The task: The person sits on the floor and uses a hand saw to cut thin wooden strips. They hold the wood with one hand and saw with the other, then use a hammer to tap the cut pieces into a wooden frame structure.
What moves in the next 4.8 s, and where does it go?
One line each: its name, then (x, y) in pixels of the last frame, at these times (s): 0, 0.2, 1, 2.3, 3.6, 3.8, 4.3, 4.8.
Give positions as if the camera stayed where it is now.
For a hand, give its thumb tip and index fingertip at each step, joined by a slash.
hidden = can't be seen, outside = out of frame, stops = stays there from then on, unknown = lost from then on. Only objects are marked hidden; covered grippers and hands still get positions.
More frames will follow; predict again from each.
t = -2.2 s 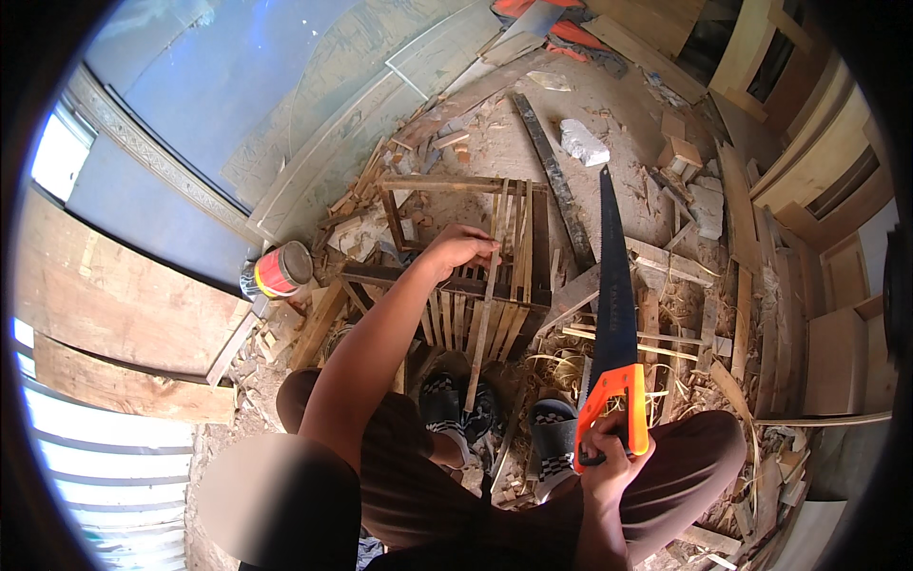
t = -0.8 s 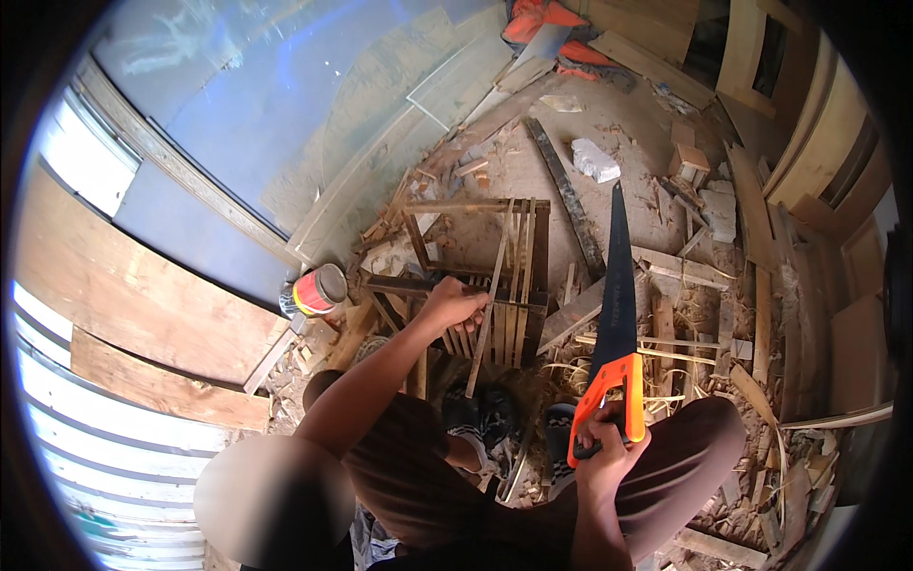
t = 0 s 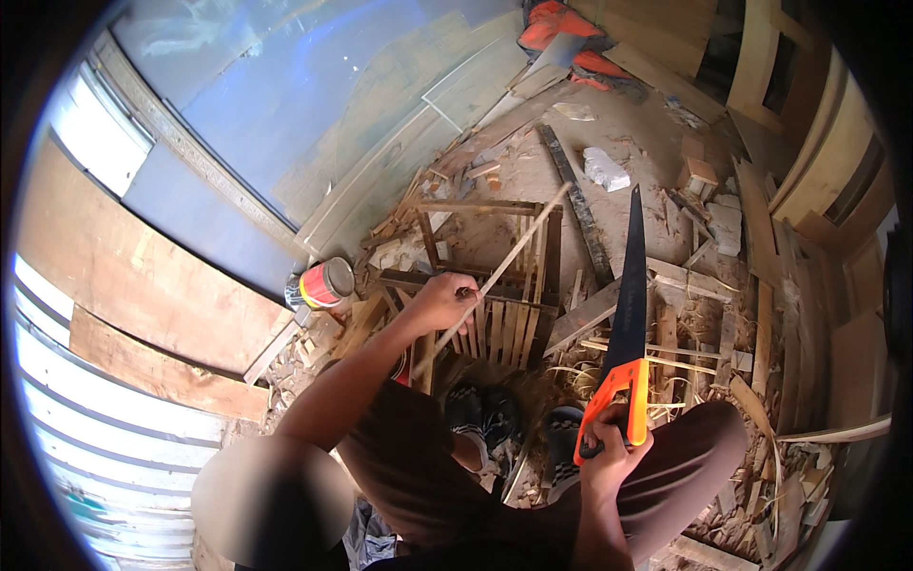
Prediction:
hand saw with orange handle: (629, 328) (592, 329) (510, 340) (510, 344) (511, 341) (512, 342) (512, 347) (502, 320)
thin wooden strip: (489, 284) (496, 289) (512, 297) (506, 300) (512, 291) stops
right hand: (602, 423)/(604, 424) (575, 432)/(574, 435) (510, 442)/(510, 440) (515, 434)/(516, 435) (522, 439)/(520, 440) (520, 443)/(519, 441) (512, 445)/(512, 441) (516, 418)/(511, 418)

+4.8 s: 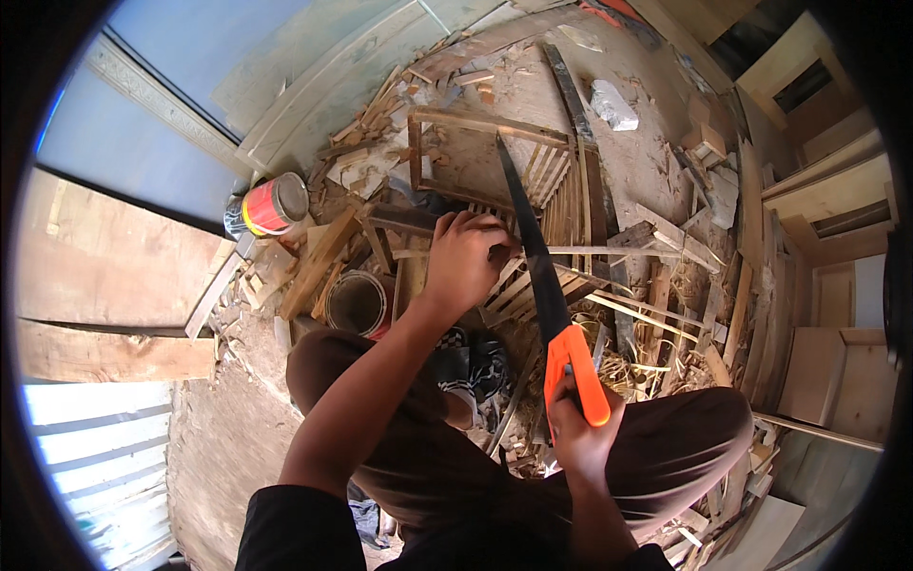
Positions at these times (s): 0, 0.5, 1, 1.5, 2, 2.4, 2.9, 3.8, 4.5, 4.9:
hand saw with orange handle: (546, 288) (548, 298) (554, 323) (549, 277) (545, 273) (543, 253) (554, 292) (551, 309) (546, 257) (547, 265)
right hand: (562, 411)/(556, 412) (557, 416)/(552, 415) (557, 428)/(552, 426) (559, 386)/(553, 388) (559, 375)/(549, 375) (572, 341)/(569, 330) (617, 413)/(595, 349) (604, 427)/(590, 373) (589, 366)/(582, 323) (593, 378)/(586, 327)

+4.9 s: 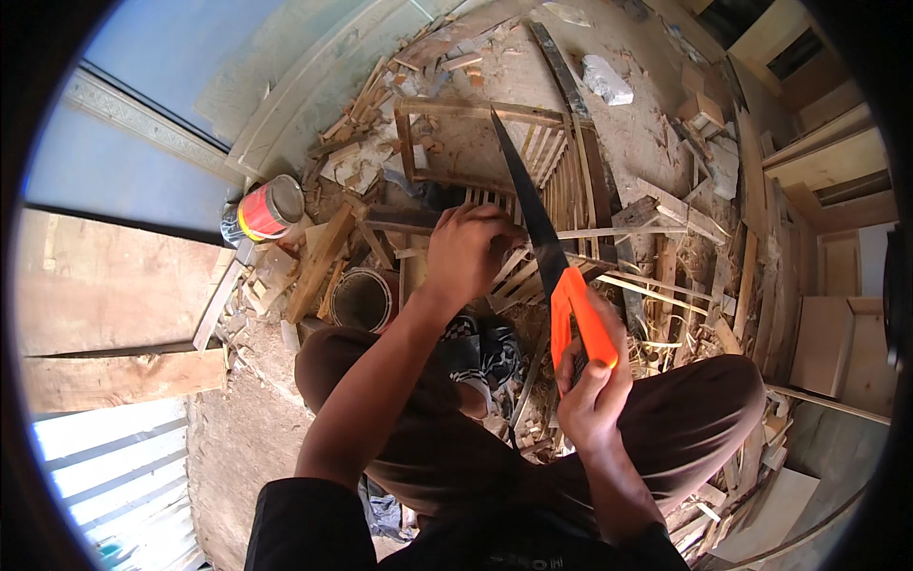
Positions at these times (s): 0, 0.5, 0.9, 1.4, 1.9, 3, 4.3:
hand saw with orange handle: (549, 251) (570, 303) (596, 315) (610, 316) (597, 324) (592, 273) (586, 253)
thin wooden strip: (556, 234) (545, 212) (548, 230) (569, 236) (582, 235) stops
left hand: (511, 244)/(516, 242) (506, 222)/(508, 219) (523, 234)/(524, 227) (551, 241)/(550, 235) (547, 242)/(544, 236) (544, 243)/(546, 230) (535, 250)/(546, 241)
right hand: (604, 367)/(593, 311) (632, 440)/(614, 362) (671, 456)/(641, 372) (669, 455)/(647, 378) (644, 474)/(633, 403) (643, 396)/(627, 331) (626, 381)/(617, 328)

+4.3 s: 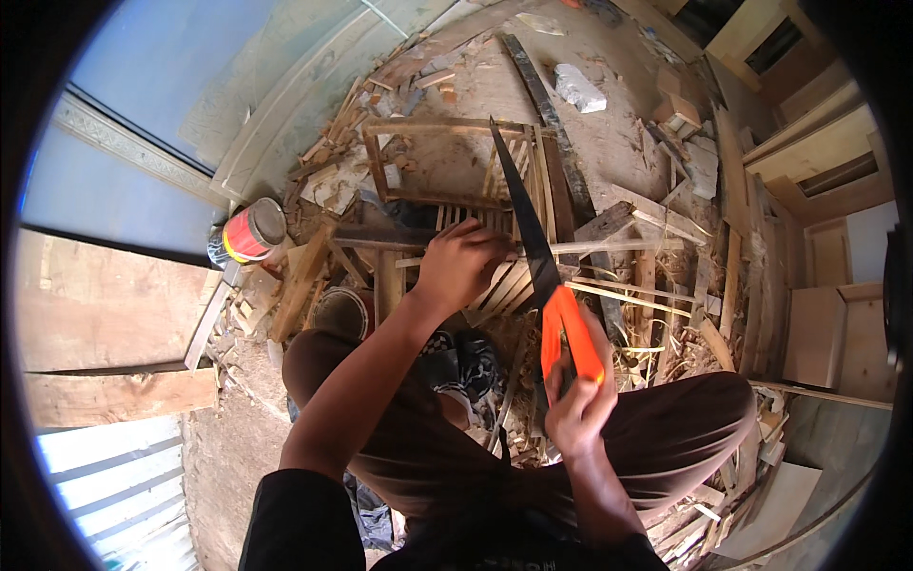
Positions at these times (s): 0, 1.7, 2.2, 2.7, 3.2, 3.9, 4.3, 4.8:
hand saw with orange handle: (542, 264) (550, 298) (551, 328) (548, 334) (548, 322) (544, 300) (547, 322) (568, 322)
thin wooden strip: (551, 248) (550, 243) (545, 245) (539, 240) (544, 241) (542, 240) (541, 235) (533, 229)
left hand: (499, 263)/(509, 253) (507, 251)/(508, 243) (502, 252)/(508, 242) (503, 247)/(504, 240) (511, 249)/(510, 242) (503, 245)/(503, 241) (505, 239)/(503, 233) (501, 237)/(500, 230)
right hand: (585, 390)/(580, 336) (558, 396)/(566, 385) (556, 436)/(558, 438) (548, 443)/(551, 446) (558, 432)/(559, 436) (551, 393)/(551, 411) (550, 421)/(554, 435) (578, 426)/(575, 445)

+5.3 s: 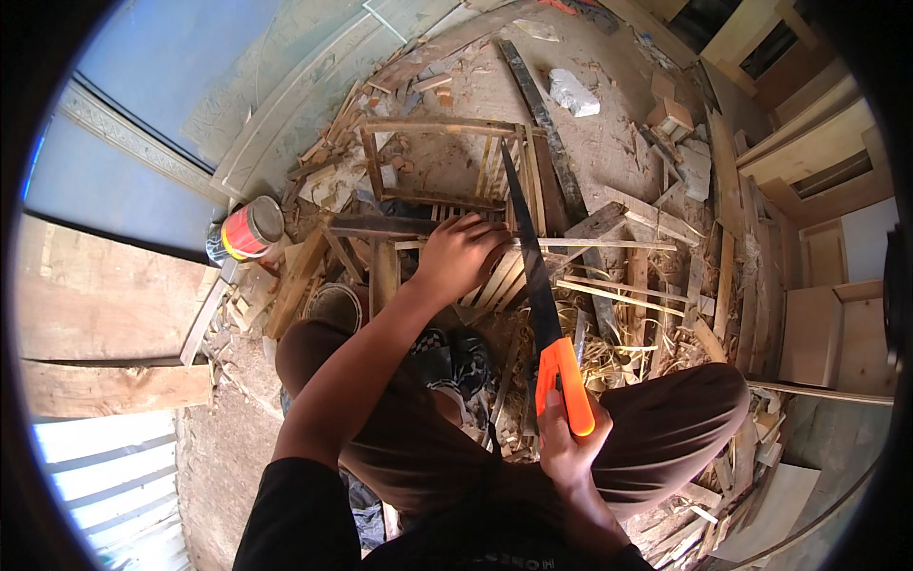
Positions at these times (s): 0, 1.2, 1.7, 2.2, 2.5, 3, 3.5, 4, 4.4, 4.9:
hand saw with orange handle: (541, 294) (537, 290) (533, 225) (532, 223) (535, 221) (531, 217) (533, 246) (551, 347) (549, 273) (534, 247)
right hand: (547, 399)/(547, 394) (544, 379)/(543, 404) (543, 305)/(539, 321) (542, 306)/(541, 290) (543, 300)/(540, 307) (537, 300)/(536, 285) (536, 332)/(536, 356) (564, 459)/(562, 469) (558, 367)/(556, 387) (538, 332)/(538, 329)

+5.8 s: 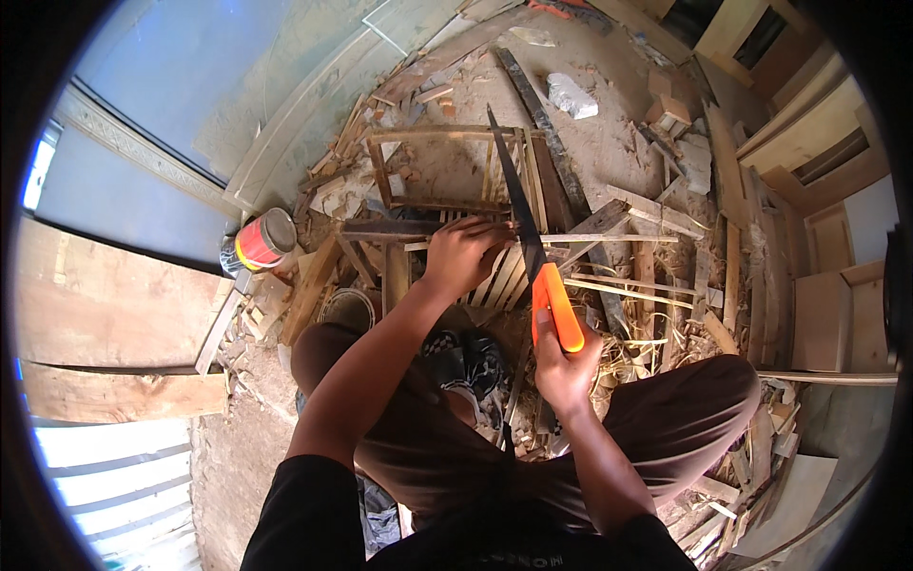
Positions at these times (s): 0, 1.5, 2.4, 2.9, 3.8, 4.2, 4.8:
hand saw with orange handle: (529, 238) (543, 301) (546, 301) (553, 299) (556, 283) (554, 276) (548, 285)
right hand: (542, 317)/(541, 324) (547, 397)/(547, 417) (552, 398)/(550, 402) (568, 383)/(571, 400) (591, 365)/(584, 397) (584, 352)/(575, 376) (581, 367)/(571, 384)

